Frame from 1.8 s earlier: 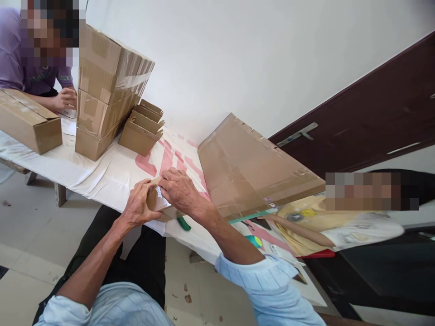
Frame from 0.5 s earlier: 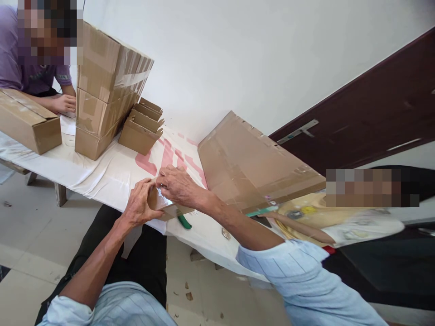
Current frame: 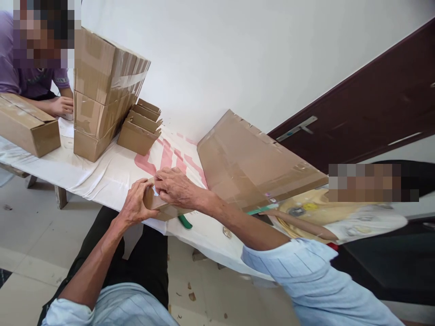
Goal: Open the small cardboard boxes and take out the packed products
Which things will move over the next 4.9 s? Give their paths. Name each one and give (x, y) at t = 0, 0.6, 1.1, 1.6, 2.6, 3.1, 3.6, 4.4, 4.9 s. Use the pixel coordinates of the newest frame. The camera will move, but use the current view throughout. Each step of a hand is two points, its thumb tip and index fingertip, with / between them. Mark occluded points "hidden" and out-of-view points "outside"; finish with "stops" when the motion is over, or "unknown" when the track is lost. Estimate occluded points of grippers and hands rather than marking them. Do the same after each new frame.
small cardboard box: (163, 202) (158, 195) (159, 195) (157, 194) (133, 180) (155, 192) (157, 196) (163, 199) (164, 202)
green utility knife: (184, 221) (184, 221) (184, 221) (184, 221) (176, 205) (193, 198) (166, 179) (189, 170) (191, 175)
left hand: (157, 213)/(156, 184) (141, 205)/(135, 177) (139, 202)/(139, 179) (140, 187)/(141, 175) (107, 173)/(108, 161) (138, 191)/(136, 173) (143, 192)/(140, 179) (141, 207)/(139, 190) (140, 209)/(139, 192)
right hand: (161, 189)/(158, 194) (179, 183)/(176, 183) (184, 196)/(181, 193) (181, 200)/(180, 198) (181, 211)/(183, 209) (198, 202)/(193, 199) (176, 177)/(171, 182) (198, 172)/(191, 172) (204, 180)/(195, 177)

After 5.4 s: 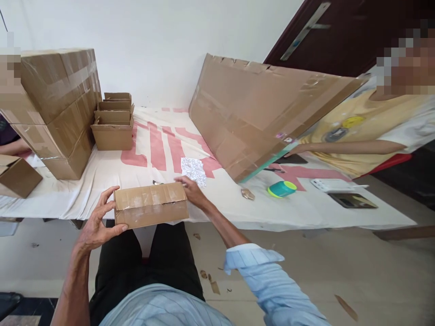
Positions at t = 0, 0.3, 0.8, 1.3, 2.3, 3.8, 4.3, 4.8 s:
small cardboard box: (151, 205) (150, 202) (146, 198) (132, 202) (145, 205) (136, 208) (138, 209) (143, 206)
left hand: (126, 225)/(124, 210) (127, 221)/(127, 200) (127, 208)/(125, 191) (121, 196)/(117, 184) (126, 212)/(125, 190) (123, 213)/(120, 210) (122, 218)/(120, 215) (122, 219)/(121, 213)
right hand: (173, 186)/(171, 185) (169, 198)/(162, 179) (159, 192)/(156, 181) (147, 191)/(149, 185) (155, 186)/(152, 187) (142, 200)/(142, 205) (141, 196)/(141, 205) (139, 190)/(148, 196)

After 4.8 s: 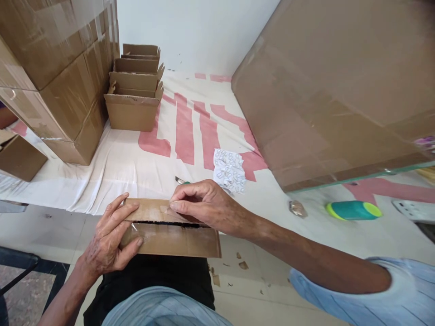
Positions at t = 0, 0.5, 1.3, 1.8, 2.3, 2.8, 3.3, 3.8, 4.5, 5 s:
small cardboard box: (170, 228) (171, 226) (175, 222) (173, 221) (173, 224) (172, 212) (173, 210) (170, 196) (166, 192) (162, 182)
strip of clear tape: (165, 208) (169, 205) (174, 197) (174, 178) (196, 183) (207, 194) (213, 187) (225, 175) (219, 193) (253, 223)
left hand: (137, 235)/(137, 230) (138, 230)/(141, 223) (171, 206)/(173, 211) (172, 212)/(174, 220) (161, 213)/(169, 222) (160, 198)/(163, 198) (152, 182)/(159, 192) (150, 163)/(157, 170) (138, 174)/(150, 176) (258, 233)/(253, 218)
right hand: (167, 208)/(179, 216) (168, 206)/(179, 209) (174, 202)/(184, 206) (171, 179)/(180, 183) (195, 182)/(198, 188) (209, 193)/(208, 202) (219, 189)/(216, 195) (233, 178)/(225, 184) (229, 190)/(217, 199) (269, 216)/(245, 226)

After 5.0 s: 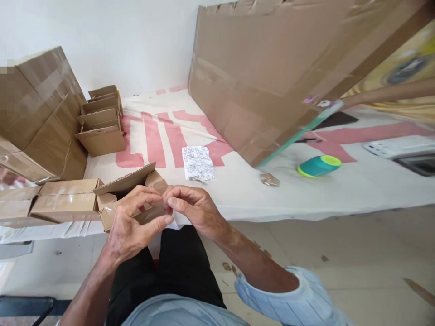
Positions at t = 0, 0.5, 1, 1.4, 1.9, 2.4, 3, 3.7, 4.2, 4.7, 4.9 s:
crumpled ball of tape: (270, 179) (270, 179) (270, 179) (278, 166) (254, 168) (181, 205) (131, 232) (131, 241) (131, 245) stops
strip of clear tape: (167, 206) (214, 198) (257, 187) (248, 190) (258, 193) (196, 213) (132, 238) (135, 235) (128, 246) (129, 250) hidden
left hand: (171, 213)/(168, 203) (211, 202)/(206, 206) (250, 167)/(251, 165) (276, 168)/(289, 166) (282, 165)/(262, 158) (189, 204)/(182, 203) (124, 245)/(134, 223) (127, 257)/(132, 235) (131, 268)/(133, 248) (131, 265)/(135, 247) (130, 264)/(134, 249)
right hand: (166, 199)/(168, 211) (227, 193)/(213, 204) (259, 186)/(253, 191) (250, 189)/(247, 194) (260, 191)/(254, 194) (218, 217)/(202, 209) (146, 237)/(143, 230) (139, 230)/(140, 232) (131, 245)/(129, 254) (128, 249)/(127, 261) (126, 253)/(124, 265)

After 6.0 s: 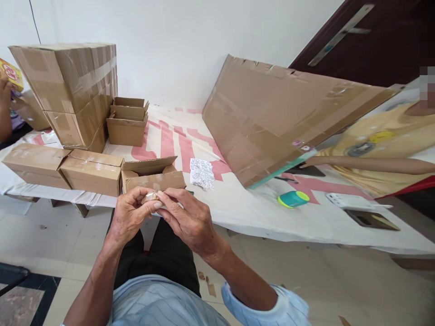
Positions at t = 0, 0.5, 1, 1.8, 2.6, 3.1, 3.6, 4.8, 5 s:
crumpled ball of tape: (153, 198) (156, 200) (160, 204) (162, 205) (166, 214) (170, 212) (166, 199) (159, 191) (163, 189)
left hand: (165, 204)/(158, 200) (164, 206)/(162, 200) (167, 213)/(159, 199) (165, 210)/(163, 201) (171, 221)/(171, 219) (173, 220)/(176, 223) (163, 199)/(162, 195) (159, 191)/(154, 182) (164, 194)/(157, 182)
right hand: (161, 205)/(153, 192) (173, 205)/(160, 193) (167, 201)/(167, 204) (173, 201)/(175, 208) (170, 204)/(174, 213) (164, 205)/(172, 206) (162, 183)/(161, 196) (161, 192)/(153, 191) (162, 192)/(156, 186)

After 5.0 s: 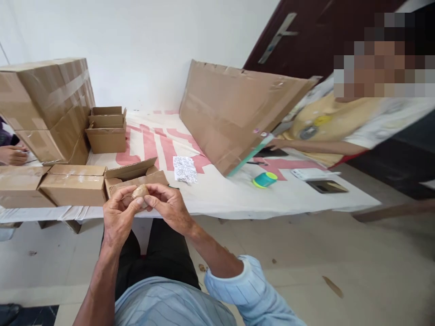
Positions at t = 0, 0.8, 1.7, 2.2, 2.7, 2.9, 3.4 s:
small cardboard box: (136, 181) (136, 181) (136, 181) (140, 184) (139, 190) stops
crumpled ball of tape: (141, 194) (156, 198) (193, 180) (232, 178) (226, 183) stops
left hand: (146, 199)/(140, 187) (159, 206)/(154, 192) (159, 207)/(155, 188) (131, 195)/(130, 191) (113, 198)/(111, 192) (115, 199)/(109, 191) (115, 199)/(107, 189)
right hand: (144, 197)/(140, 192) (157, 200)/(151, 192) (194, 180)/(188, 180) (231, 175)/(228, 179) (230, 177)/(225, 177) (199, 170)/(195, 169) (160, 193)/(159, 176)

